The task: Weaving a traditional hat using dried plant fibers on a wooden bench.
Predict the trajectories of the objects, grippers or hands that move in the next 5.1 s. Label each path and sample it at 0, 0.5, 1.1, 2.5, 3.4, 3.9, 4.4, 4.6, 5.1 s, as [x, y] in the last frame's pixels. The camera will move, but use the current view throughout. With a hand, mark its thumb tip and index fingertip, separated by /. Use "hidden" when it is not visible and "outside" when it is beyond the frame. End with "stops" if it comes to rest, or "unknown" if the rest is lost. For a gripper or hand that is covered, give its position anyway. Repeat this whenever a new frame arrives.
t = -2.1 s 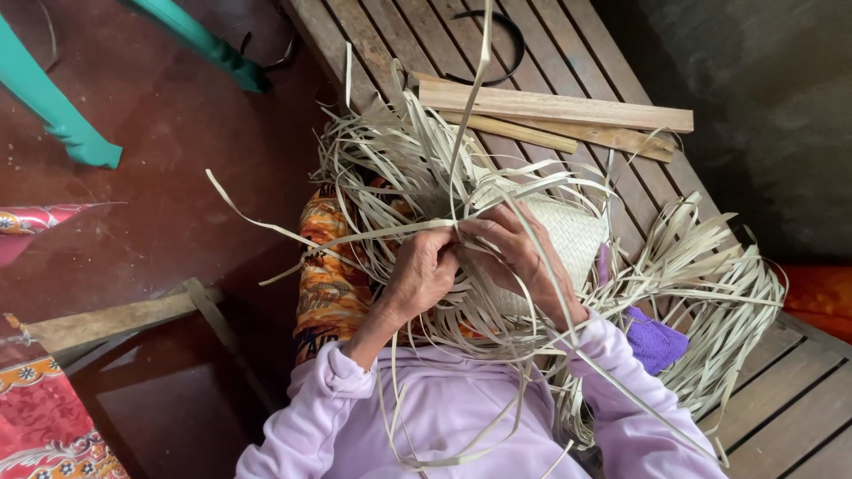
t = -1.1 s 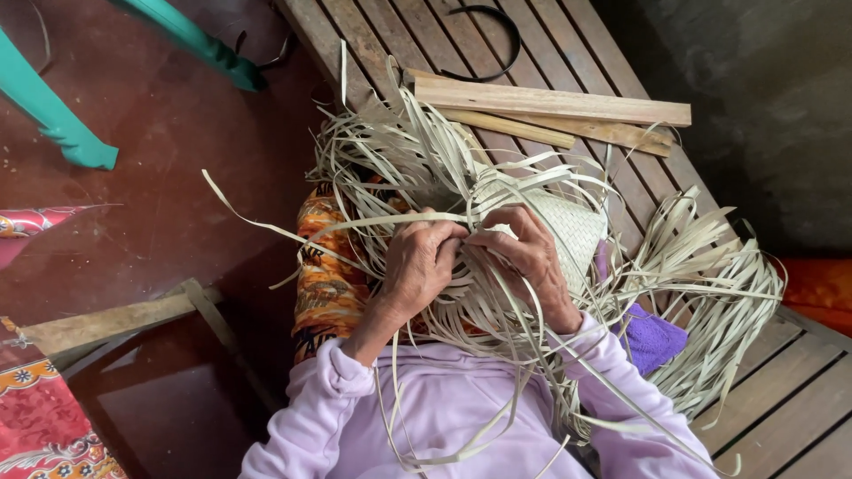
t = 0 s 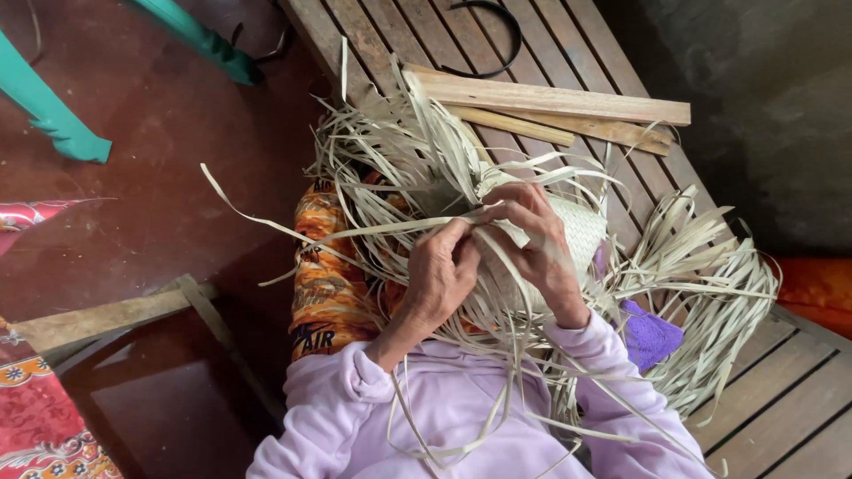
partly woven straw hat with loose fiber ends: [522, 242] [520, 242] [536, 243] [537, 289] [519, 258] stops
left hand: [476, 241]/[479, 245] [471, 233]/[477, 243] [484, 261]/[490, 250] [486, 261]/[482, 274] [466, 245]/[474, 260] [458, 247]/[459, 256] [460, 254]/[463, 254] [458, 253]/[463, 253] [452, 250]/[462, 256]
right hand: [480, 228]/[478, 221] [507, 248]/[493, 241] [494, 239]/[491, 236] [533, 345]/[518, 309] [461, 230]/[472, 233] [468, 251]/[466, 246] [465, 255]/[467, 246] [463, 258]/[467, 246] [467, 263]/[477, 259]

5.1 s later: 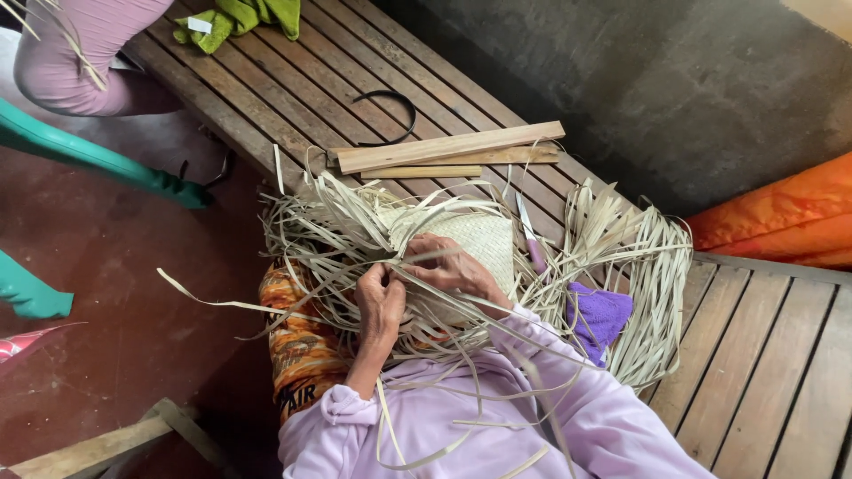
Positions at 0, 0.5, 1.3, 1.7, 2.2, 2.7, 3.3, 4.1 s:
partly woven straw hat with loose fiber ends: [445, 261] [439, 262] [434, 266] [433, 274] [437, 268] [437, 245] stops
left hand: [395, 275]/[405, 278] [396, 250]/[400, 272] [391, 278]/[399, 279] [395, 288]/[400, 285] [393, 277]/[402, 272] [396, 268]/[394, 267] [398, 264]/[393, 286] [407, 274]/[408, 280]
right hand: [404, 275]/[412, 271] [432, 302]/[440, 306] [424, 270]/[414, 264] [396, 275]/[392, 269] [399, 275]/[396, 273] [401, 265]/[398, 260] [404, 275]/[403, 272] [411, 275]/[401, 274]

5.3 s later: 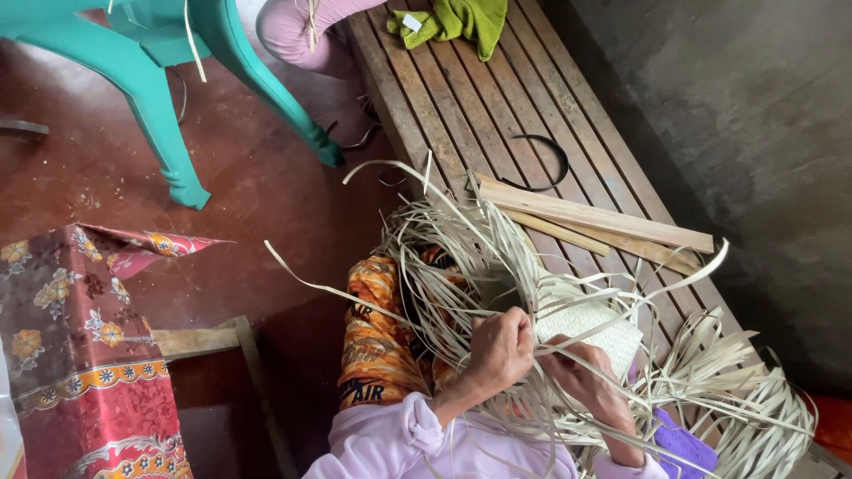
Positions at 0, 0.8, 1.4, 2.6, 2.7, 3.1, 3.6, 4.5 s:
partly woven straw hat with loose fiber ends: [570, 335] [570, 332] [567, 331] [565, 327] [565, 327] [563, 322] [567, 323] [548, 309]
left hand: [523, 329]/[523, 340] [524, 333]/[524, 339] [523, 328]/[517, 329] [534, 330]/[500, 324] [535, 331]/[497, 324] [540, 321]/[518, 315] [553, 331]/[558, 309] [622, 341]/[615, 295]
right hand: [540, 355]/[549, 370] [539, 349]/[547, 352] [538, 346]/[536, 355] [533, 343]/[530, 346] [532, 343]/[529, 346] [534, 346]/[532, 346] [588, 350]/[620, 331] [577, 345]/[605, 327]

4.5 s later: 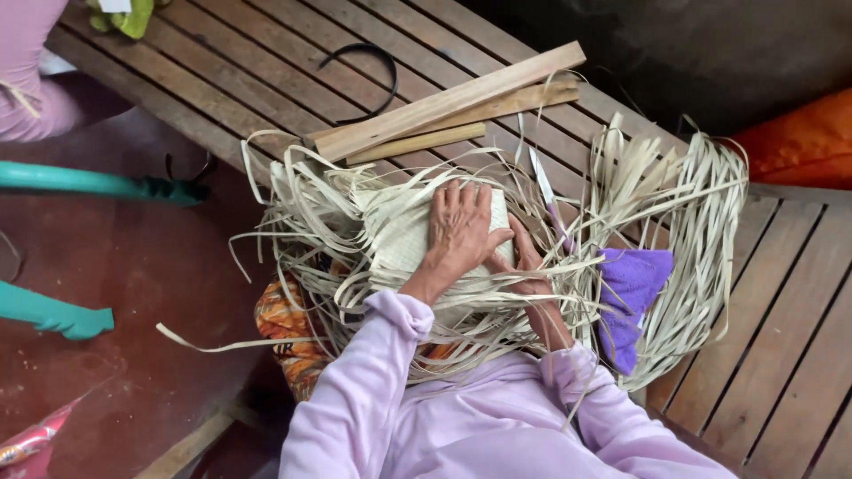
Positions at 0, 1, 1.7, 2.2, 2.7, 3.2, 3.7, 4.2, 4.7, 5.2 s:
partly woven straw hat with loose fiber ends: [437, 242] [448, 229] [441, 235] [443, 233] [440, 239] [438, 246] [437, 240] [434, 243] stops
left hand: [515, 232]/[486, 190] [502, 231]/[494, 178] [493, 229]/[509, 204] [523, 280]/[509, 207] [522, 274]/[509, 207] [521, 282]/[500, 207] [518, 267]/[497, 208] [509, 262]/[497, 209] [496, 251]/[493, 207] [487, 238]/[489, 202]
right hand: [483, 256]/[503, 218] [520, 262]/[517, 248] [512, 277]/[519, 260] [583, 284]/[588, 276] [517, 267]/[519, 268] [517, 273]/[518, 279] [515, 260]/[520, 266] [510, 256]/[516, 255] [505, 253]/[511, 253] [503, 241]/[510, 242]

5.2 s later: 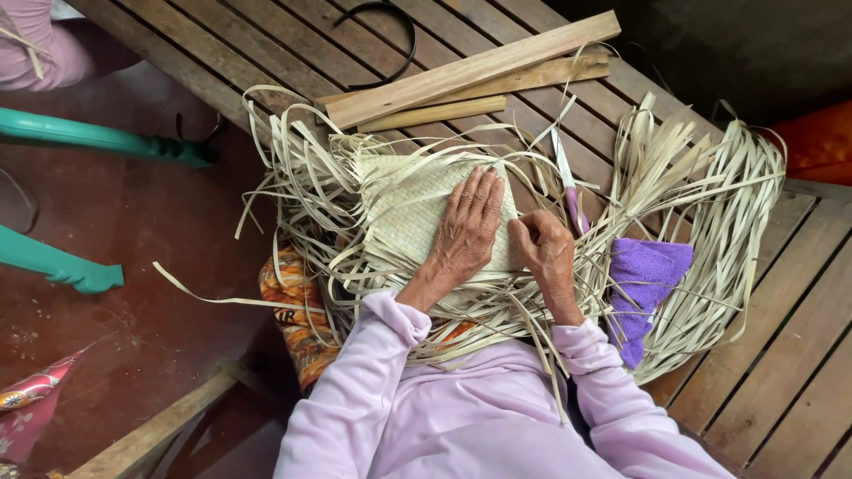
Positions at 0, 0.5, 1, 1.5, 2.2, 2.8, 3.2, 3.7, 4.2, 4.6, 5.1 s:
partly woven straw hat with loose fiber ends: [437, 220] [436, 217] [437, 218] [434, 217] [440, 215] [442, 217] [442, 214] [441, 215] [472, 191] [447, 201] [458, 226]
left hand: [497, 218]/[503, 180] [494, 218]/[502, 179] [494, 218]/[502, 177] [493, 215]/[497, 171] [452, 168]/[421, 153] [469, 192]/[443, 174] [324, 149]/[338, 164] [371, 201]/[351, 232] [427, 170]/[419, 177] [399, 244]/[387, 260] [443, 304]/[432, 328]
right hand: [514, 223]/[521, 224] [506, 210]/[514, 210] [504, 190]/[513, 193] [497, 174]/[503, 170] [509, 231]/[514, 209] [500, 255]/[505, 216] [518, 252]/[531, 213] [498, 198]/[509, 169] [522, 209]/[531, 172] [513, 239]/[534, 200] [652, 210]/[647, 198]

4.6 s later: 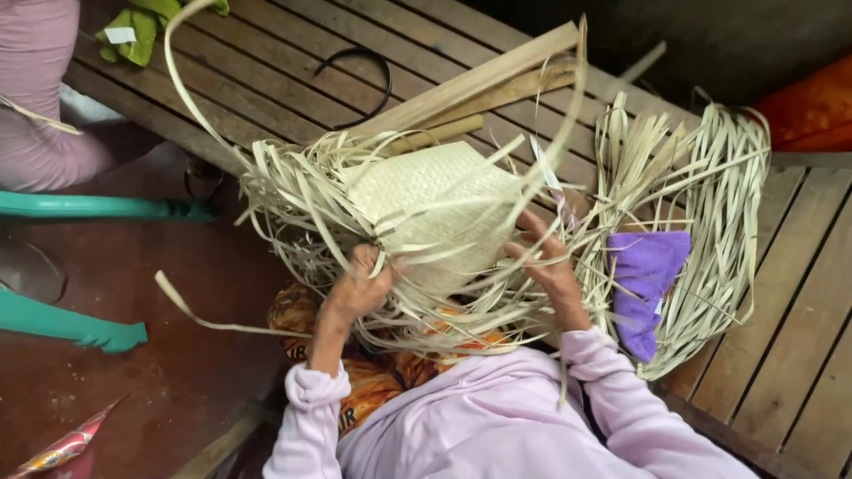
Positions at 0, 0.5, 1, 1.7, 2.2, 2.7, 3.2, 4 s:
partly woven straw hat with loose fiber ends: [433, 220] [448, 241] [455, 228] [473, 234] [467, 235] stops
left hand: [392, 266]/[383, 283] [441, 319]/[432, 344] [464, 300]/[454, 251] [532, 239]/[516, 203] [527, 249]/[517, 207] stops
right hand: [502, 248]/[518, 208] [620, 204]/[613, 194] [507, 242]/[507, 219] [566, 234]/[557, 238] [546, 242]/[545, 249] [535, 236]/[541, 239] [533, 228]/[536, 231] [524, 212]/[530, 215]

